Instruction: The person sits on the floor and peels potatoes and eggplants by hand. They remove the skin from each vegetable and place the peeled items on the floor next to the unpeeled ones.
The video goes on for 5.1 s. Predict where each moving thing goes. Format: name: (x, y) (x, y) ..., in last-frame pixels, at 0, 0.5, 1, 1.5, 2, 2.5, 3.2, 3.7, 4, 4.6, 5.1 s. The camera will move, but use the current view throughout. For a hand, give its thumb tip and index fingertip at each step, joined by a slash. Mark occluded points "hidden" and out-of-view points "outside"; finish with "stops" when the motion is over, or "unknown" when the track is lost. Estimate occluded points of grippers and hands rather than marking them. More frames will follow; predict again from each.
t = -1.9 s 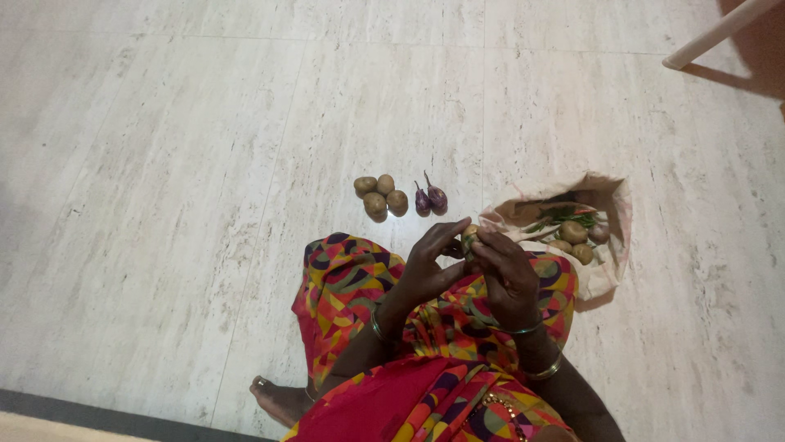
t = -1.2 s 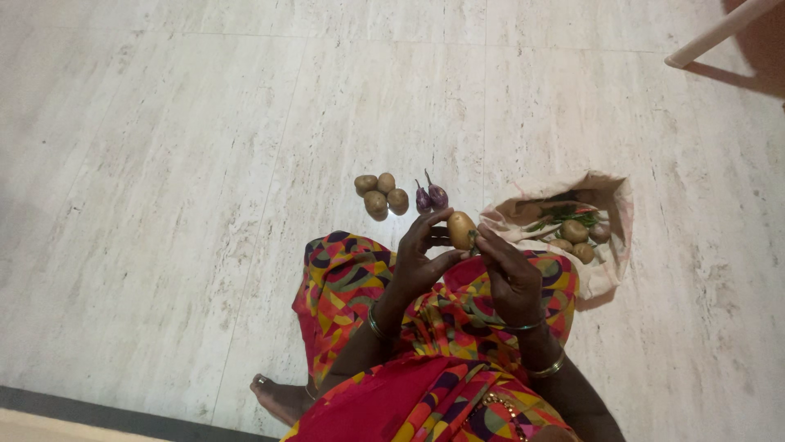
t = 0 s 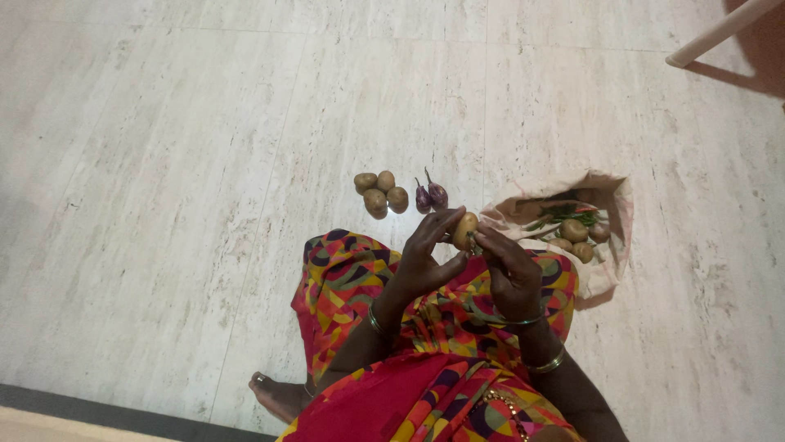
light brown potato: (464, 231) (469, 238) (462, 232) (470, 245) (464, 233) (477, 249) (472, 238) (461, 222) (466, 229) (468, 237) (481, 254)
left hand: (468, 255)/(464, 208) (468, 265)/(465, 216) (467, 255)/(457, 209) (466, 269)/(466, 223) (469, 255)/(459, 215) (479, 273)/(477, 229) (475, 260)/(468, 219) (460, 239)/(452, 204) (466, 246)/(460, 211) (470, 255)/(464, 217) (478, 273)/(478, 235)

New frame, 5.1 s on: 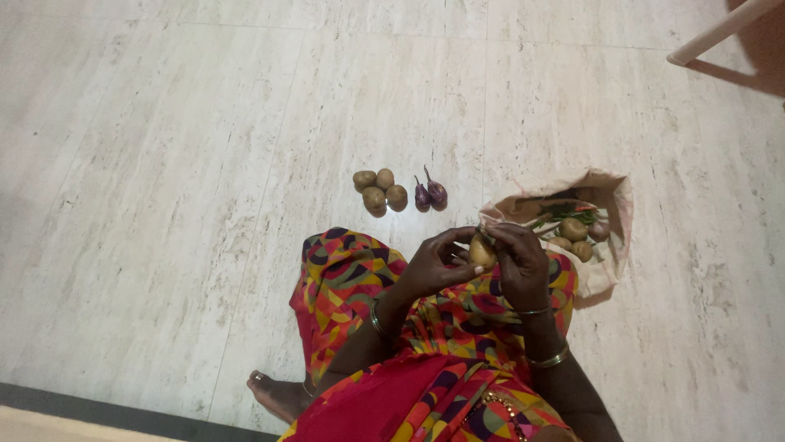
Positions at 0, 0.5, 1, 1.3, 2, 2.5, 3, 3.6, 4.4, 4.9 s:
light brown potato: (482, 252) (467, 237) (473, 247) (464, 232) (464, 246) (460, 226) (469, 240) (472, 243) (478, 256) (469, 238)
small dark green scrubber: (486, 235) (477, 237) (478, 239) (469, 241) (481, 239) (473, 239) (472, 238) (484, 230) stops
left hand: (479, 271)/(479, 233) (468, 254)/(465, 218) (474, 267)/(472, 228) (466, 249)/(459, 215) (451, 241)/(468, 235) (458, 237)/(457, 212) (477, 262)/(468, 219) (474, 267)/(467, 223) (477, 279)/(476, 236) (471, 260)/(461, 220)
right hand: (498, 244)/(491, 229) (490, 246)/(483, 232) (491, 248)/(481, 233) (481, 248)/(475, 236) (491, 246)/(486, 232) (486, 247)/(480, 232) (484, 248)/(475, 233) (494, 242)/(489, 227) stops

